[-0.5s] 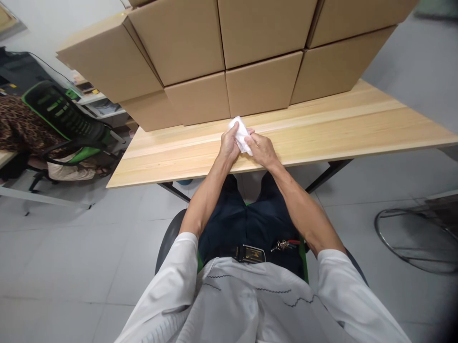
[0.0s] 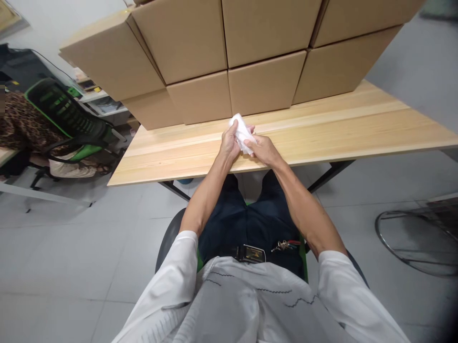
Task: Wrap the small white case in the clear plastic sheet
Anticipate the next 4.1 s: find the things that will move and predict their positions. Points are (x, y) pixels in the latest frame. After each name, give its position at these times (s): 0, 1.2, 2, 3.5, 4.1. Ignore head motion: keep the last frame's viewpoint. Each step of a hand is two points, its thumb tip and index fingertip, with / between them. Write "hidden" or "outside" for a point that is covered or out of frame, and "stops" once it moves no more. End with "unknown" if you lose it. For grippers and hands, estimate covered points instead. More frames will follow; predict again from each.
left hand: (232, 110)/(244, 116) (228, 108)/(240, 115) (234, 117)/(234, 110) (227, 110)/(243, 124) (234, 115)/(250, 117)
right hand: (240, 141)/(248, 148) (235, 143)/(246, 153) (259, 119)/(250, 140) (260, 140)/(257, 141) (247, 132)/(242, 118)

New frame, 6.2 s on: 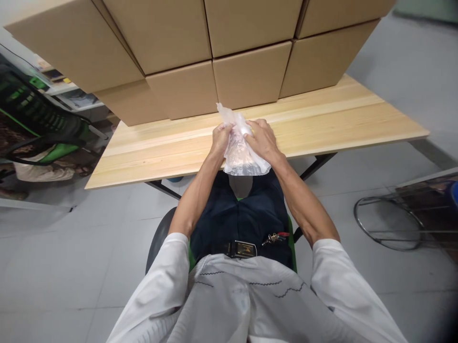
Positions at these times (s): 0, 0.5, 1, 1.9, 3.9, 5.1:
clear plastic sheet: (240, 147) (240, 141) (242, 140) (244, 139) (250, 138) (246, 137)
small white case: (245, 130) (252, 134) (261, 129) (260, 129) (285, 128) (280, 130)
left hand: (237, 121)/(231, 125) (231, 115)/(227, 124) (229, 116)/(224, 125) (225, 112)/(223, 122) unknown
right hand: (245, 136)/(243, 124) (252, 139)/(243, 130) (263, 136)/(258, 122) (259, 134)/(252, 125) (277, 133)/(272, 125) (280, 136)/(271, 124)

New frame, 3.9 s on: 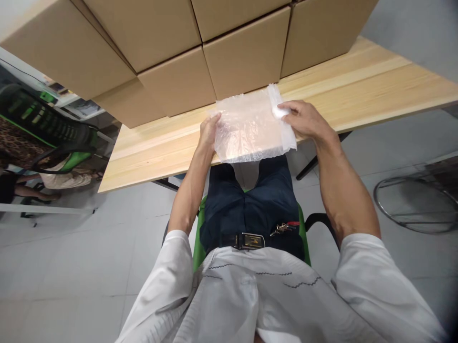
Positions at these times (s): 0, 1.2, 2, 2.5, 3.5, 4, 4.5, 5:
clear plastic sheet: (251, 127) (247, 126) (241, 124) (240, 123) (248, 119) (246, 120) (247, 120) (249, 126)

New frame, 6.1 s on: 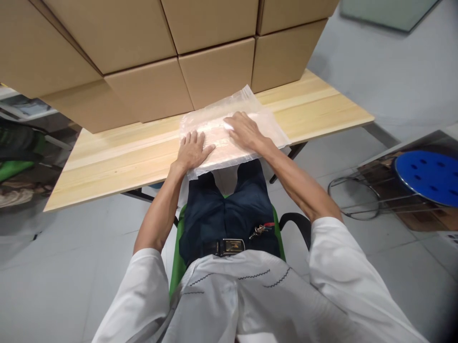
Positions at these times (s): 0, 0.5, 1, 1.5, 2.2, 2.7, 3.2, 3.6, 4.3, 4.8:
small white case: (228, 124) (220, 131) stops
left hand: (212, 144)/(203, 134) (214, 144)/(203, 133) (214, 144)/(203, 134) (214, 144)/(204, 133) (213, 144)/(203, 132) (208, 146)/(200, 134) (206, 143)/(198, 131) (203, 139)/(196, 128) (208, 134)/(203, 122) (211, 136)/(203, 127)
right hand: (225, 132)/(221, 125) (219, 120)/(216, 117) (237, 116)/(240, 107) (248, 110)/(252, 106) (242, 130)/(241, 121) (248, 133)/(248, 123) (248, 131)/(249, 122) (247, 130)/(251, 120) (246, 127)/(251, 118) (246, 127)/(250, 120)

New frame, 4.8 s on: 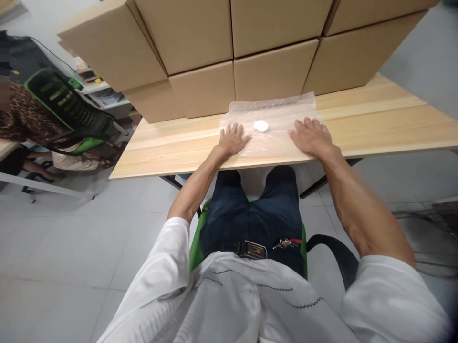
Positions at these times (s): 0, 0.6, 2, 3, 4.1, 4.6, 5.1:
clear plastic sheet: (270, 131) (267, 131) (262, 138) stops
left hand: (249, 136)/(242, 126) (248, 136)/(241, 126) (243, 134)/(239, 127) (241, 128)/(232, 121) (239, 125)/(232, 117) stops
right hand: (288, 131)/(293, 124) (296, 128)/(306, 118) (277, 130)/(278, 120) (291, 117)/(301, 107) (276, 128)/(281, 118) (274, 127)/(280, 117) (274, 125)/(282, 116)

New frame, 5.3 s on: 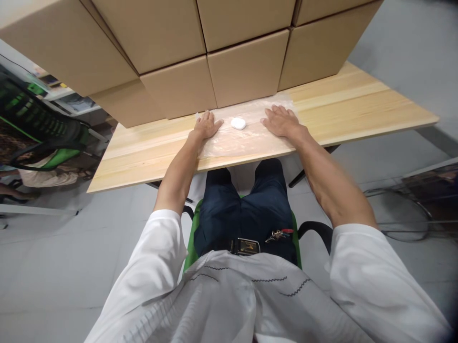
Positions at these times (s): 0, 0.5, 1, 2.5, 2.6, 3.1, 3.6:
small white case: (238, 123) (238, 123) (238, 123) (239, 126) (236, 125) (281, 114) (323, 110)
left hand: (221, 121)/(211, 113) (215, 119)/(207, 112) (228, 141)/(220, 130) (226, 147)/(218, 135) (225, 147)/(218, 135) (225, 150)/(219, 137) (221, 153)/(218, 140)
right hand: (258, 119)/(264, 109) (270, 118)/(277, 108) (265, 136)/(267, 124) (238, 130)/(235, 123) (233, 129)/(232, 123) (274, 115)/(277, 112) (313, 105)/(320, 106)

